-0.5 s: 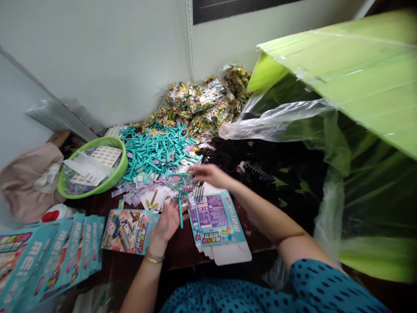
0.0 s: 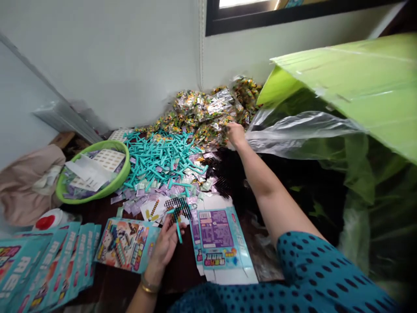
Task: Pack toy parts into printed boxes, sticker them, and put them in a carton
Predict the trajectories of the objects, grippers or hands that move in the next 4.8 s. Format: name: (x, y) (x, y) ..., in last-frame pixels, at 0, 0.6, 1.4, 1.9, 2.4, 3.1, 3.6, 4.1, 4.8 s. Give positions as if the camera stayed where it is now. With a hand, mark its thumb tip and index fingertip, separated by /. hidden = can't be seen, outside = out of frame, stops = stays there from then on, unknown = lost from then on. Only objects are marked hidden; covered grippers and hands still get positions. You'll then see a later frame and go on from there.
teal printed toy box: (128, 246) (128, 246) (128, 246) (128, 246) (126, 242) (151, 258) (142, 254) (141, 265) (138, 287)
teal T-shaped plastic tool: (177, 226) hidden hidden (176, 254) hidden hidden hidden hidden hidden
black perforated plastic plate: (179, 209) (178, 224) (163, 241) (180, 235) (176, 240) (187, 277) hidden hidden hidden
clear bag of colorful toy pieces: (225, 132) (188, 226) (179, 254) (201, 247) (196, 255) (194, 255) (148, 264) hidden hidden
left hand: (177, 221)/(175, 212) (185, 228)/(185, 225) (176, 251)/(171, 236) (171, 242)/(166, 225) (150, 264)/(147, 245) (169, 287)/(174, 268) (126, 270)/(136, 253) (91, 290)/(112, 252) (121, 286)/(127, 255)
right hand: (228, 131)/(223, 132) (197, 247)/(192, 256) (182, 253)/(179, 238) (197, 247)/(195, 232) (192, 250)/(191, 238) (177, 254)/(179, 248) (143, 243)/(142, 230) (146, 253)/(143, 238) (139, 275)/(131, 267)

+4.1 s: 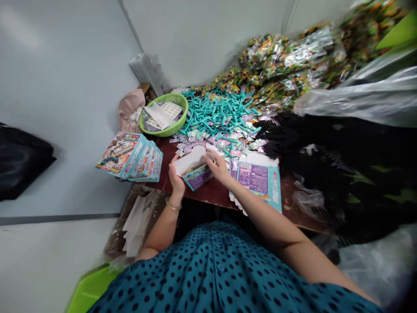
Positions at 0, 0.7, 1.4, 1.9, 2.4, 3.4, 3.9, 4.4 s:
teal printed toy box: (195, 169) (194, 178) (191, 179) (190, 182) (189, 172) (117, 142) stops
teal printed toy box: (259, 183) (259, 183) (259, 183) (259, 183) (259, 183) (242, 179) (253, 156) (252, 147)
left hand: (171, 165)/(178, 157) (184, 172)/(186, 162) (176, 171)/(184, 165) (182, 185)/(182, 177) (173, 198)/(159, 184) (234, 175)/(234, 177) (244, 148)/(241, 150) unknown
right hand: (204, 157)/(200, 153) (196, 170)/(190, 167) (190, 174)/(184, 168) (197, 180)/(184, 175) (225, 164)/(222, 150) (234, 206)/(236, 190) (263, 158)/(275, 152) (260, 155)/(283, 141)

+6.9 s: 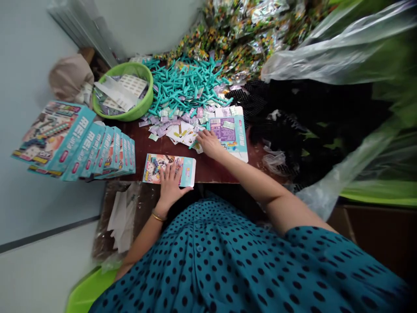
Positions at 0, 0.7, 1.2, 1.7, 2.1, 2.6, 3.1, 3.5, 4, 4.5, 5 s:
teal printed toy box: (169, 170) (159, 170) (160, 169) (166, 172) (166, 173) (168, 172) (169, 172) (170, 172) (170, 175) stops
small pastel packet: (199, 139) (205, 125) hidden hidden hidden hidden hidden hidden hidden hidden hidden
white card with sword picture: hidden (200, 143) (200, 143) (200, 143) (198, 141) (196, 139) (200, 140) (199, 143) (199, 147) (194, 155) (167, 177)
left hand: (191, 187)/(182, 166) (149, 171)/(152, 167) (145, 168)/(150, 170) (154, 174)/(158, 171) (154, 177)/(158, 174) (156, 176)/(162, 173) (157, 176)/(163, 173) (157, 176)/(163, 173) (157, 180)/(163, 174) (166, 181)/(172, 173) (162, 184)/(170, 172)
right hand: (198, 142)/(194, 141) (202, 127)/(200, 126) (176, 165)/(170, 161) (198, 150)/(199, 141) (199, 148)/(198, 140) (203, 144)/(201, 142) (203, 145)/(201, 148) (205, 151)/(202, 152) (204, 154)/(207, 156) (210, 148)/(206, 148) (182, 178)/(175, 179)

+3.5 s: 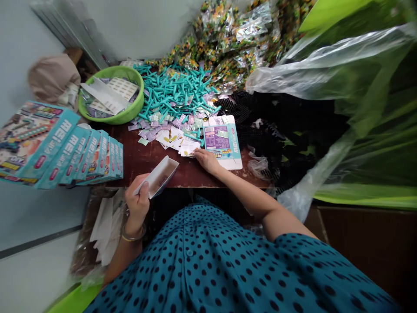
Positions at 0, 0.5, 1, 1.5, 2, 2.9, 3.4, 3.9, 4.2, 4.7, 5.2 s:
teal printed toy box: (159, 177) (159, 179) (167, 178) (165, 179) (165, 176) (155, 162) stops
white card with sword picture: (189, 148) (188, 152) (184, 160) (154, 183) (146, 184) hidden hidden hidden hidden hidden hidden
black perforated plastic plate: hidden hidden hidden hidden hidden (267, 132) (181, 168) (166, 181) (164, 181) (165, 183) (161, 171)
small pastel packet: hidden hidden hidden hidden hidden hidden hidden (170, 127) (166, 142) hidden hidden
teal T-shaped plastic tool: hidden hidden hidden hidden hidden hidden hidden hidden hidden (175, 105) (160, 163)
left hand: (146, 182)/(152, 178) (145, 185)/(152, 179) (155, 186)/(161, 178) (150, 190)/(159, 177) (151, 186)/(160, 174) (180, 182)/(178, 170) (178, 172)/(179, 168) (162, 184)/(163, 176) (158, 185)/(159, 175) (162, 185)/(164, 174) (156, 173)/(155, 169)
right hand: (195, 155)/(192, 156) (194, 158)/(197, 160) (200, 153)/(196, 153) (171, 183)/(164, 184) (172, 178)/(163, 174) (277, 136)/(280, 127) (187, 169)/(184, 165) (170, 129)/(169, 129) (167, 143)/(166, 144) (174, 110)/(175, 112) (168, 167)/(165, 163)

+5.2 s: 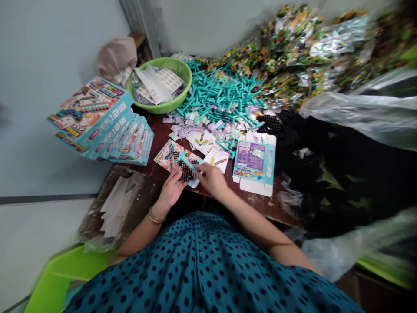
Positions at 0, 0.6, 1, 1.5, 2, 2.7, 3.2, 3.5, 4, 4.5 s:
black perforated plastic plate: (187, 170) (190, 178) (191, 179) (196, 174) (214, 172) (203, 176) (197, 162) (214, 173) (246, 178) (230, 179)
teal T-shaped plastic tool: (188, 162) (184, 180) (187, 189) (191, 187) (203, 182) (192, 187) (198, 189) (193, 173) (228, 190) (207, 193)
clear bag of colorful toy pieces: hidden hidden hidden (284, 93) (259, 128) (227, 174) (198, 174) (205, 185) (235, 185) (218, 190)
left hand: (182, 171)/(181, 166) (189, 178)/(184, 176) (195, 184)/(193, 174) (199, 181)/(199, 171) (209, 178)/(207, 172) (199, 183)/(197, 172) (187, 172)/(198, 169) (200, 176)/(202, 174) (194, 184)/(197, 170) unknown
right hand: (195, 168)/(192, 163) (219, 171)/(213, 165) (251, 126)/(247, 124) (276, 97)/(270, 101) unknown

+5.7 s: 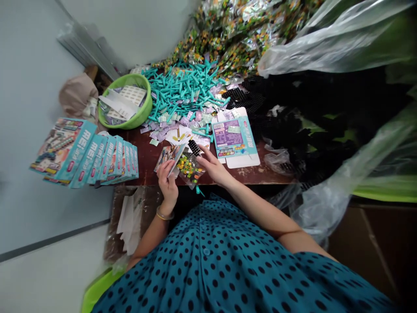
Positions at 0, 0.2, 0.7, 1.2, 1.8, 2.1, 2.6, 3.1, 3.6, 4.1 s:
teal printed toy box: (169, 161) (170, 160) (170, 163) (161, 159) (149, 164) (157, 167) (169, 172) (174, 173) (178, 170) (179, 171)
black perforated plastic plate: (195, 149) (194, 148) (190, 151) (170, 146) hidden hidden hidden hidden hidden hidden
clear bag of colorful toy pieces: (189, 168) (188, 167) (179, 166) (163, 164) (143, 174) (149, 179) (160, 182) hidden hidden hidden
left hand: (173, 173)/(175, 162) (174, 172)/(176, 161) (163, 172)/(168, 162) (147, 166)/(155, 164) (120, 169)/(131, 164) (129, 171)/(142, 169) (148, 168)/(160, 172) (152, 167)/(164, 168) (144, 165)/(159, 161) (163, 173)/(166, 167)
right hand: (195, 159)/(192, 148) (196, 157)/(194, 149) (186, 161)/(192, 139) (165, 160)/(166, 156) (195, 195)/(189, 194) (194, 183)/(186, 178) (160, 186)/(154, 174) (174, 177)/(161, 176) (179, 165)/(179, 157) (180, 167)/(172, 151)

